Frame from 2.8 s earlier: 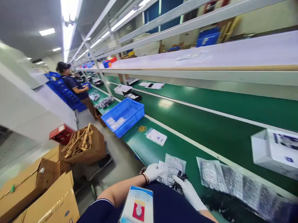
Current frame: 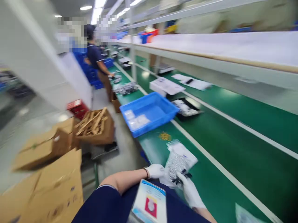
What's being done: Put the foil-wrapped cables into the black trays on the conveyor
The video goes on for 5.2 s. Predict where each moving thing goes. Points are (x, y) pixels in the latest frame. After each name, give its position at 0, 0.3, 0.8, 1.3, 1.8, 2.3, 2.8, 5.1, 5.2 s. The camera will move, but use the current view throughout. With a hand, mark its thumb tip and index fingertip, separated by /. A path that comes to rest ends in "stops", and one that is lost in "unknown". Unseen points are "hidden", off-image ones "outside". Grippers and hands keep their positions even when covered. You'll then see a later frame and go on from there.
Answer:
bubble-wrapped black cable: hidden (225, 193) (247, 206) (252, 163) (263, 117) (252, 119) (244, 121) outside outside
small bag with white printed card: (165, 178) (185, 182) (223, 118) (215, 112) (220, 121) (227, 131) outside stops
left hand: (168, 176)/(166, 177) (178, 174)/(179, 174) (211, 120)/(207, 118) (211, 117)/(209, 115) (224, 124)/(220, 121) (230, 133)/(225, 129) (207, 131)/(207, 128) unknown

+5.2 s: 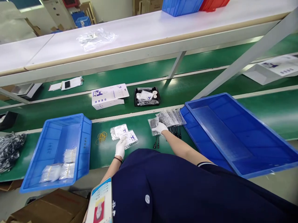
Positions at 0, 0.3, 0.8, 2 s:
bubble-wrapped black cable: (155, 126) (133, 129) (130, 128) (126, 140)
small bag with white printed card: (130, 138) (137, 137) (135, 137) hidden
left hand: (127, 141)/(127, 137) (132, 132)/(133, 130) (131, 129)/(133, 127) (128, 139)/(131, 141)
right hand: (152, 130)/(157, 125) (133, 131)/(133, 125) (135, 130)/(137, 130) (129, 153)/(130, 154)

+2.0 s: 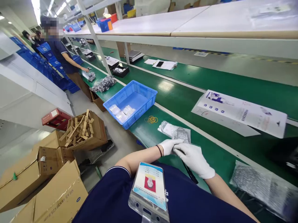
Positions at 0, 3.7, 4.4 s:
bubble-wrapped black cable: (182, 138) outside outside
small bag with white printed card: hidden (244, 172) (191, 134)
left hand: (182, 139)/(183, 143) (229, 162)/(231, 159) (187, 132)/(187, 128)
right hand: (177, 149)/(175, 150) outside outside

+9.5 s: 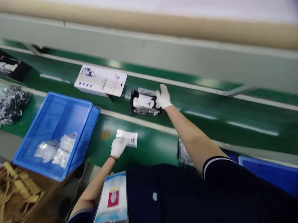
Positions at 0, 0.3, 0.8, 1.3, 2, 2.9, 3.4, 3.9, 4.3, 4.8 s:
bubble-wrapped black cable: hidden hidden (188, 154) (179, 157) (131, 181) (156, 183) (150, 180) (154, 180) (135, 183) (148, 183)
small bag with white printed card: hidden (129, 138) (126, 138) (114, 162) (135, 191) (166, 208) (163, 205) (149, 188) (152, 177) (161, 180)
left hand: (127, 140)/(125, 138) (133, 138)/(121, 134) (125, 140)/(122, 138) (111, 169)/(110, 162) (129, 185)/(131, 178) (162, 204)/(162, 186) (155, 197)/(156, 182) (150, 192)/(148, 179) (134, 179)/(141, 175) (149, 188)/(147, 172)
right hand: (159, 95)/(162, 89) (177, 146)/(179, 139) (193, 162)/(200, 157) (181, 160)/(184, 162) unknown

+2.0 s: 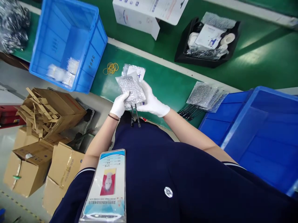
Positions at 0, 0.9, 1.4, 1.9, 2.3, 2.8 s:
bubble-wrapped black cable: (132, 90) (159, 61) (153, 61) (158, 57) (136, 73) (150, 69)
small bag with white printed card: (134, 99) (162, 87) (160, 87) (149, 80) (154, 78) (162, 80)
left hand: (129, 91)/(132, 90) (161, 73)/(163, 70) (154, 72)/(157, 70) (149, 77)/(149, 76) (136, 75)/(142, 77) (149, 80)/(149, 75)

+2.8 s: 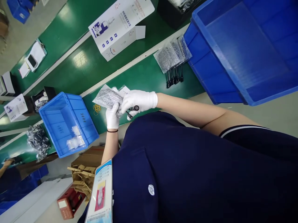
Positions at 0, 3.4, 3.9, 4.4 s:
bubble-wrapped black cable: (109, 98) (152, 83) (151, 83) (146, 79)
small bag with white printed card: (124, 93) hidden (117, 103) (77, 72)
right hand: (126, 117)/(120, 115) (151, 88)/(154, 83) (151, 88)/(154, 83) (149, 85)/(151, 84)

